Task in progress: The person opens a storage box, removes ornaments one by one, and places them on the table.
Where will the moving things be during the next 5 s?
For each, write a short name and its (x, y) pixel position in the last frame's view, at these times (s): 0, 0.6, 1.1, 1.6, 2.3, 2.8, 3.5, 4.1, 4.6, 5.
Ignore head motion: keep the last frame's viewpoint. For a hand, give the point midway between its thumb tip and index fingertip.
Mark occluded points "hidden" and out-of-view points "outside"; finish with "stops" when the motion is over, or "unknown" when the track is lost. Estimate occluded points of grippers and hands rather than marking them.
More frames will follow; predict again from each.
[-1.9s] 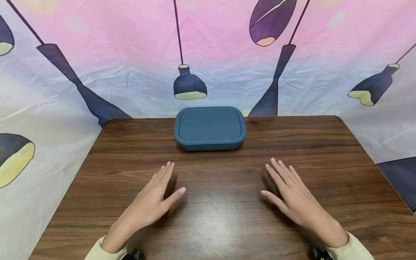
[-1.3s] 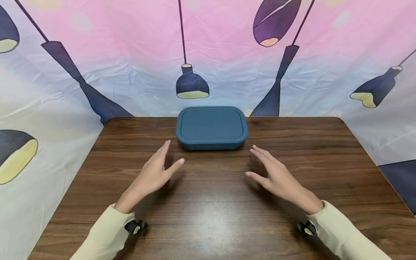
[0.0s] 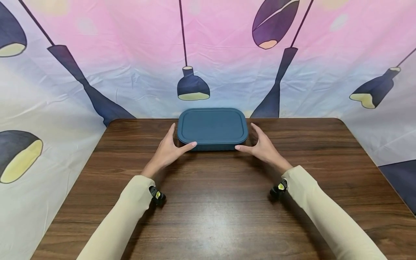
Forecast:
teal box lid: (213, 126) (213, 126) (213, 126) (213, 126) (214, 123) (214, 127) (215, 135) (216, 146) (217, 156) (219, 164)
right hand: (240, 134) (236, 132) (235, 132) (235, 132) (237, 130) (238, 133) (243, 143) (246, 154) (250, 166) (252, 173)

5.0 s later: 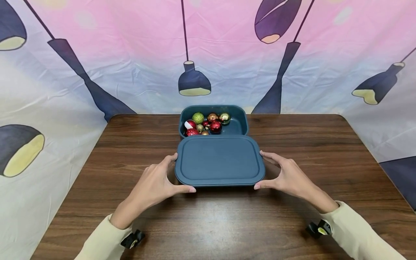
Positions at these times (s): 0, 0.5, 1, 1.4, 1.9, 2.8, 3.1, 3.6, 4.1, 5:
teal box lid: (220, 160) (220, 168) (219, 172) stops
left hand: (180, 171) (180, 181) (181, 182) (181, 183) (182, 183) (182, 187) (182, 187) (182, 181) (175, 147) (176, 130)
right hand: (253, 169) (254, 177) (250, 179) (248, 179) (247, 178) (246, 179) (247, 179) (247, 176) (239, 164) (223, 152)

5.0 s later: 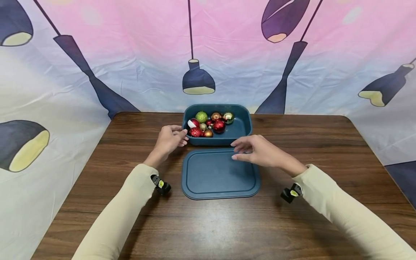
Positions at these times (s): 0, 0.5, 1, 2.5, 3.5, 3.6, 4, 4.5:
shiny red ball ornament: (219, 126) (219, 126) (219, 126) (218, 126) (218, 126) (219, 126) (223, 122) (236, 116)
right hand: (227, 152) (226, 141) (222, 130) (215, 124) (211, 125) (212, 125) (217, 122) (230, 116)

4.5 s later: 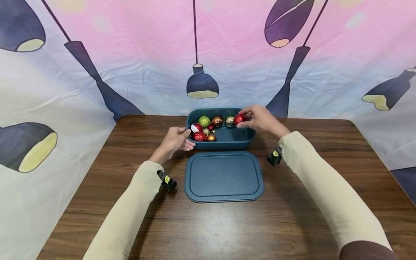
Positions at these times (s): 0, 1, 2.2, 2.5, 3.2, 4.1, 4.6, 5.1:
shiny red ball ornament: (239, 120) (268, 118) (273, 133) (273, 134) (269, 133) stops
right hand: (233, 120) (263, 118) (268, 133) (268, 134) (268, 133) (263, 123) (243, 121) (228, 123)

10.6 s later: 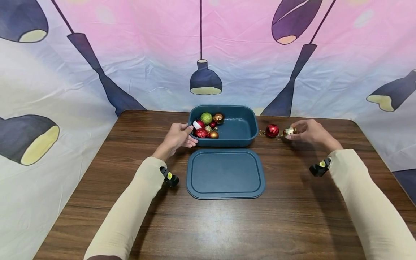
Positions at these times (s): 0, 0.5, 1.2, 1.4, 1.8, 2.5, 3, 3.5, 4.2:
right hand: (284, 132) (284, 134) (284, 134) (285, 133) (288, 125) (263, 118) (234, 123) (220, 128) (210, 134)

